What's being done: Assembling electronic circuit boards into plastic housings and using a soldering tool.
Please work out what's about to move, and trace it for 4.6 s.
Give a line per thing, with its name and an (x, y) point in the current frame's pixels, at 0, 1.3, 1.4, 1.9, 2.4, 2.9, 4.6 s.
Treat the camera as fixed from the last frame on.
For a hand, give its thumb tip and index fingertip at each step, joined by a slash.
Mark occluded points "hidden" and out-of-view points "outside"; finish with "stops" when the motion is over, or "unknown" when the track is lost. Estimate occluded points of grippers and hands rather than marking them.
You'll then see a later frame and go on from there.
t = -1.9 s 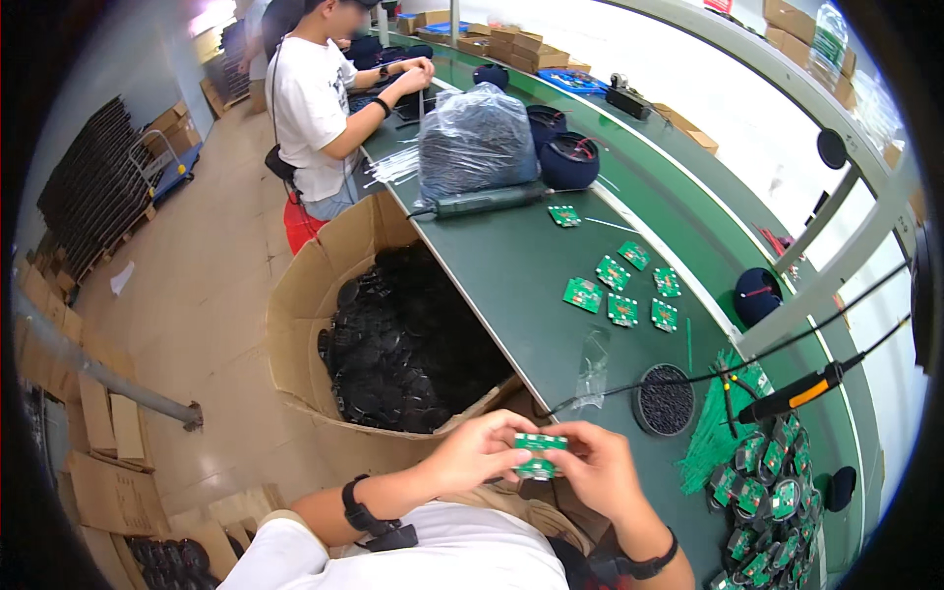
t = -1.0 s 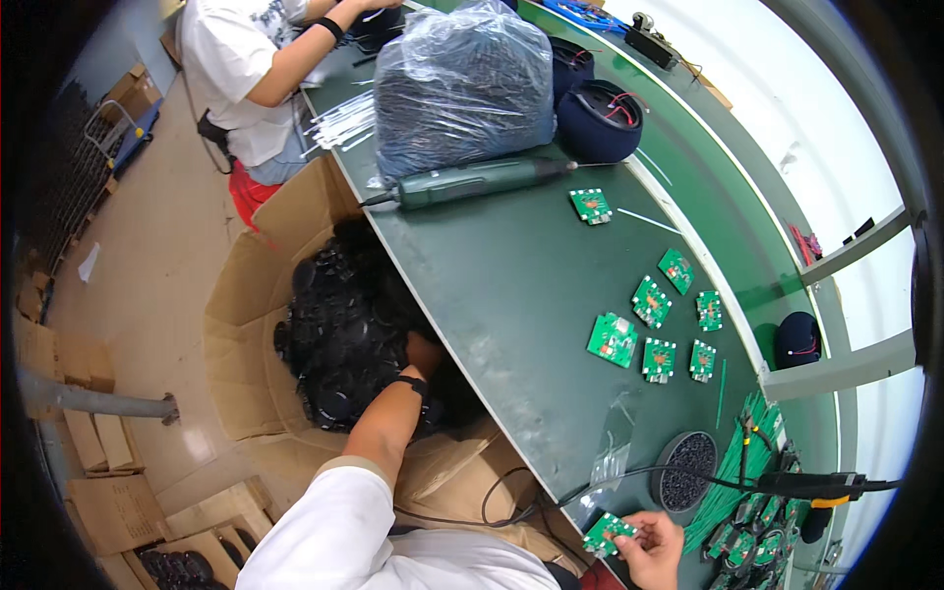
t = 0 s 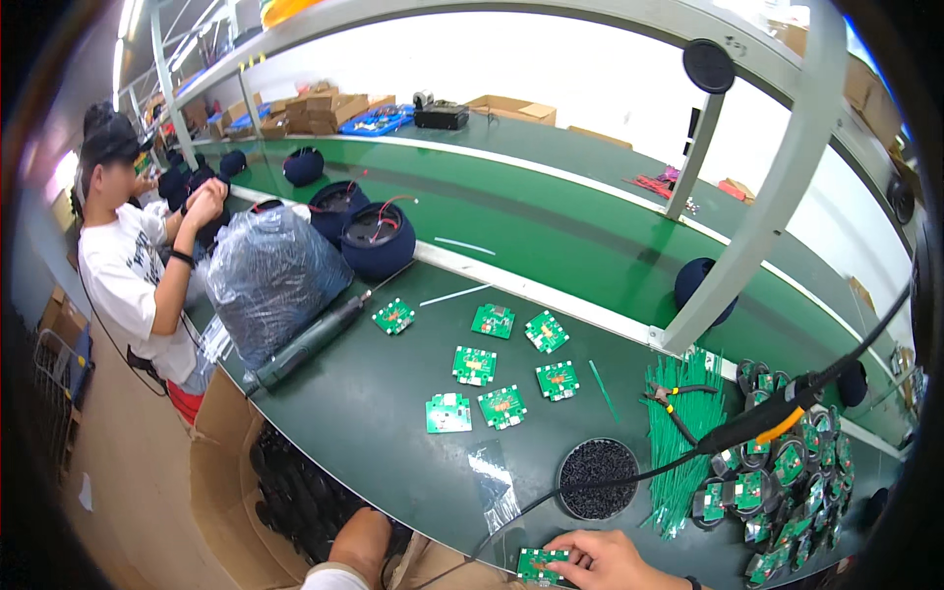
green circuit board: (541, 565) (543, 543) (546, 544) (557, 539) (548, 534) (544, 539) (549, 542)
left hand: (387, 468)/(377, 451) (350, 358)/(337, 331) (347, 361)/(326, 335) (538, 550)/(546, 513) (527, 557)/(529, 508) (532, 565)/(536, 520) (460, 434)/(459, 407)
right hand: (558, 563)/(552, 547) (552, 544)/(552, 527) (555, 543)/(555, 525) (574, 540)/(575, 516) (568, 537)/(568, 513) (566, 533)/(561, 514) (569, 531)/(569, 525)

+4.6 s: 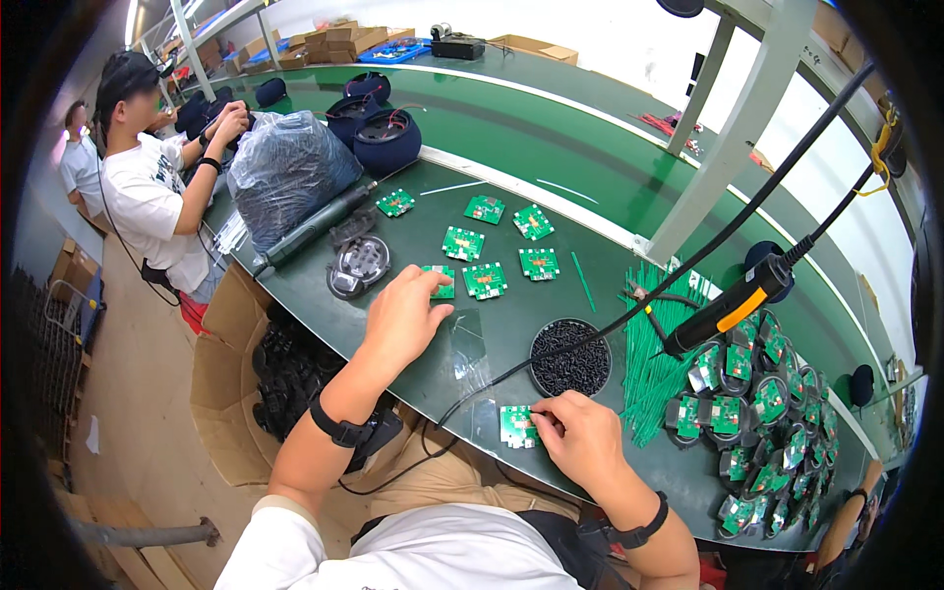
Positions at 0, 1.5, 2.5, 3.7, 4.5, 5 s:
green circuit board: (519, 426) (599, 443) (563, 443) (557, 445) hidden hidden
round black plastic housing: (356, 268) (523, 426) (539, 448) (556, 459) (557, 479) (560, 479)
left hand: (445, 309)/(446, 282) (506, 480)/(519, 457) (528, 478)/(538, 421) (541, 466)/(549, 439) (530, 473)/(554, 455) (534, 473)/(557, 454)
right hand: (540, 417)/(541, 410) (613, 446)/(617, 432) (575, 441)/(578, 425) (565, 467)/(568, 444) (575, 486)/(566, 460) (571, 485)/(567, 461)

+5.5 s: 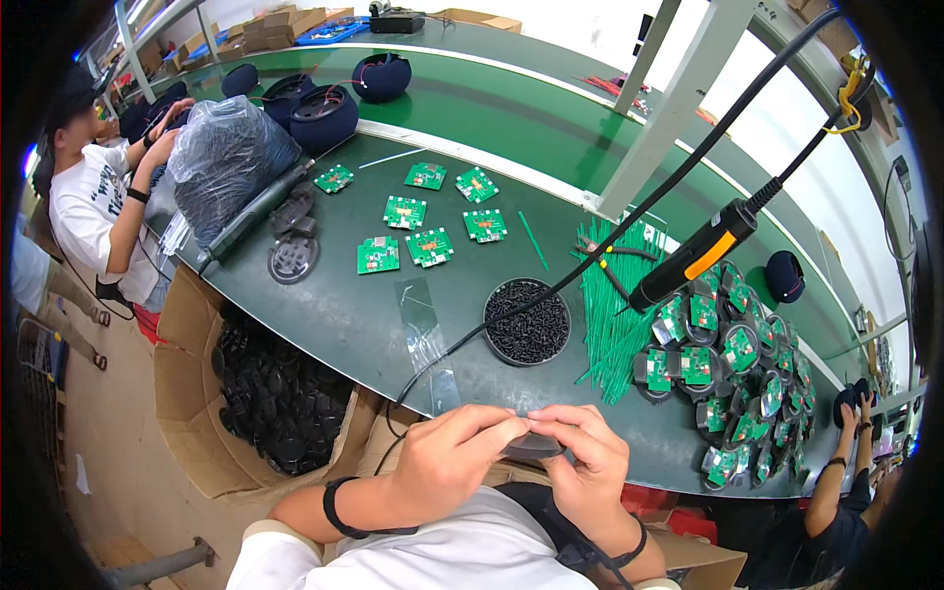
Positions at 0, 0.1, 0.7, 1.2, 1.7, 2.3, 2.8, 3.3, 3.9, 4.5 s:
green circuit board: hidden hidden hidden hidden (531, 429) (531, 427) (530, 425) (528, 410) (524, 420) (539, 416)
round black plastic housing: (533, 444) (532, 446) (534, 452) (534, 454) (535, 448) (529, 447) (524, 442) (528, 416) (524, 417) (540, 413)
left hand: (508, 446)/(524, 417) (514, 455)/(528, 421) (516, 460)/(521, 428) (515, 463)/(519, 427) (513, 459)/(518, 425) (519, 454)/(518, 427) (524, 459)/(515, 429) (513, 442)/(523, 419) (516, 468)/(522, 428) (530, 432)/(537, 401)
right hand: (552, 450)/(534, 422) (554, 449)/(535, 422) (553, 455)/(535, 428) (545, 460)/(535, 432) (541, 456)/(537, 428) (543, 452)/(537, 430) (547, 447)/(536, 428) (559, 438)/(543, 418) (542, 420)/(556, 405) (561, 414)/(570, 404)

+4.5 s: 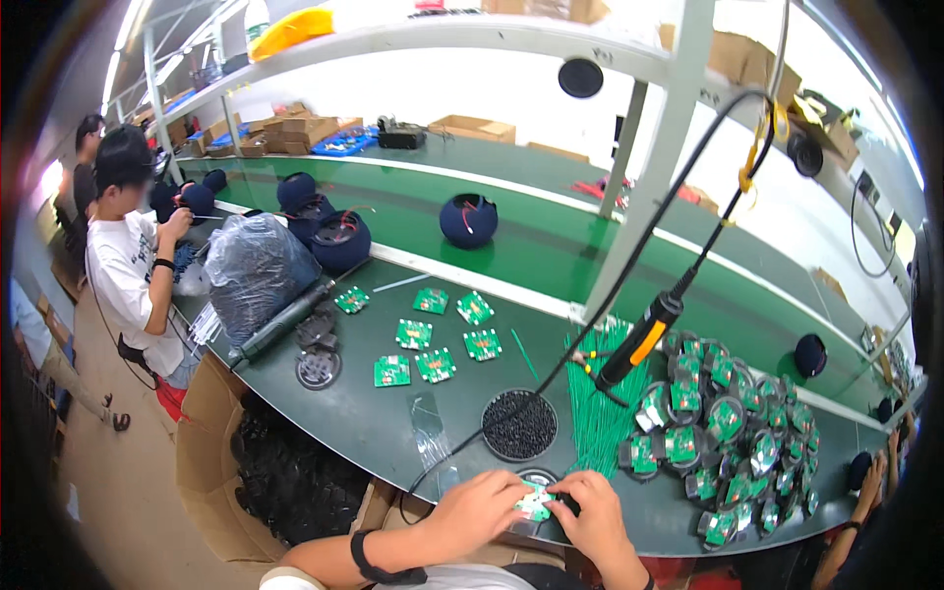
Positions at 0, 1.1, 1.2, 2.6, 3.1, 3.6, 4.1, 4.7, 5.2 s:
black and yellow electric screwdriver: (639, 342) (634, 430) (631, 432) (590, 454) (589, 452) (586, 449) (577, 447) (570, 445) (549, 442)
left hand: (525, 514)/(530, 488) (523, 430)/(520, 424) (521, 428)/(519, 423) (514, 494)/(518, 483) (519, 495)/(525, 482) (530, 541)/(529, 499) stops
right hand: (554, 499)/(561, 489) (619, 435)/(620, 399) (623, 437)/(621, 401) (578, 445)/(592, 427) (577, 446)/(589, 426) (567, 442)/(583, 425) (559, 444)/(576, 427) (557, 445)/(573, 426) (543, 462)/(558, 443)

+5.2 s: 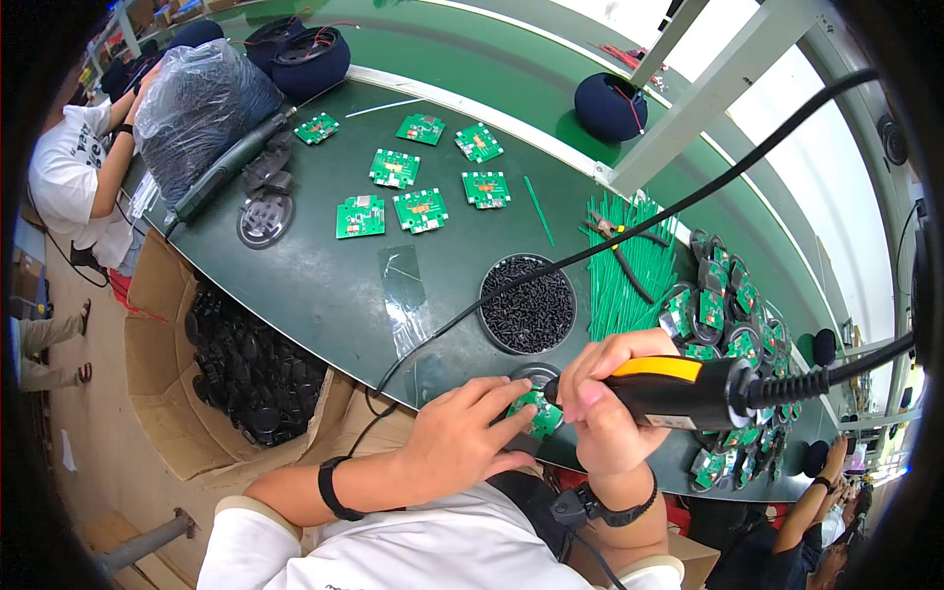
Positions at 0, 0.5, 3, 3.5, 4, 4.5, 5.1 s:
green circuit board: (420, 211) (420, 211) (420, 211) (420, 211) (438, 210) (581, 372) (570, 424)
round black plastic housing: (264, 220) (264, 220) (264, 220) (295, 214) (373, 293) (501, 404) (537, 399)
black and yellow electric screwdriver: (661, 391) (728, 381) (744, 219) stops
left hand: (525, 461)/(534, 408) (511, 448)/(530, 407) (355, 258)/(347, 239) (321, 237)/(284, 221) (329, 231)/(302, 216) (498, 462)/(517, 442) (541, 458)/(543, 430)
right hand: (582, 381)/(606, 356) (656, 329)/(683, 294) (816, 427)/(819, 420) (443, 350)/(430, 330) (448, 235)/(450, 190) (579, 381)/(586, 332) (575, 444)/(586, 403)

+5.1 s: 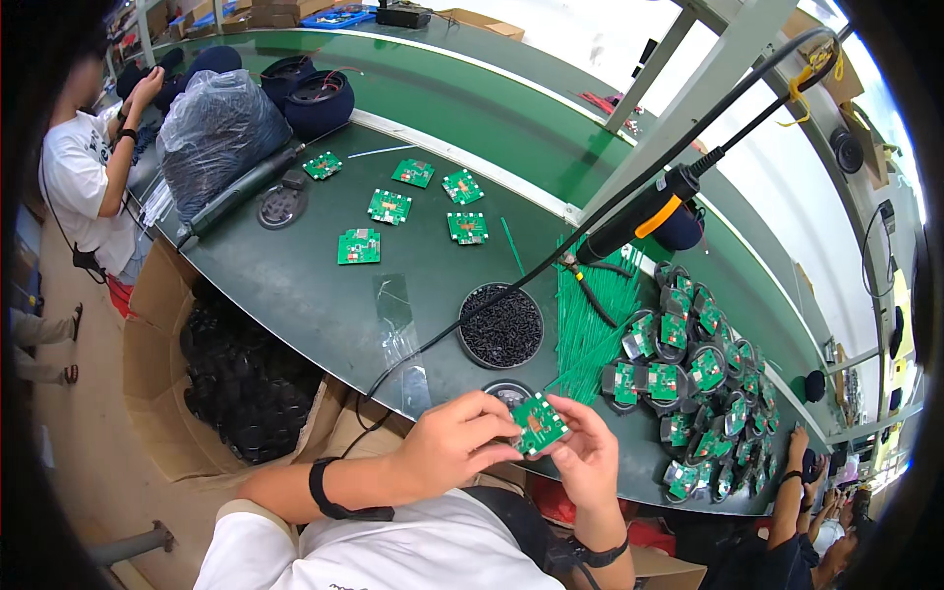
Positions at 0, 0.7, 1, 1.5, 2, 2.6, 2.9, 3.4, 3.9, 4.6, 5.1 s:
green circuit board: (537, 425) (506, 419) (511, 417) (512, 420) (514, 423) hidden hidden hidden (502, 410) (494, 418) (494, 417)
round black plastic housing: (507, 404) (504, 420) (509, 420) (519, 430) (516, 440) (512, 441) (511, 440) (508, 443) (500, 413) stops
left hand: (512, 459)/(513, 432) (487, 465)/(496, 409) (479, 453)/(500, 418) (499, 442)/(506, 413) (494, 444)/(503, 420) (497, 452)/(507, 422) (500, 450)/(506, 424) (500, 451)/(505, 425) (480, 442)/(492, 424) (482, 469)/(496, 431) (484, 466)/(497, 430)
right hand: (542, 445)/(551, 409) (521, 416)/(523, 403) (528, 437)/(528, 404) (521, 436)/(526, 417) (522, 442)/(520, 425) (513, 443)/(521, 429) (516, 447)/(521, 428) (517, 447)/(519, 429) (523, 437)/(511, 418) (507, 424)/(512, 402) (508, 424)/(513, 402)

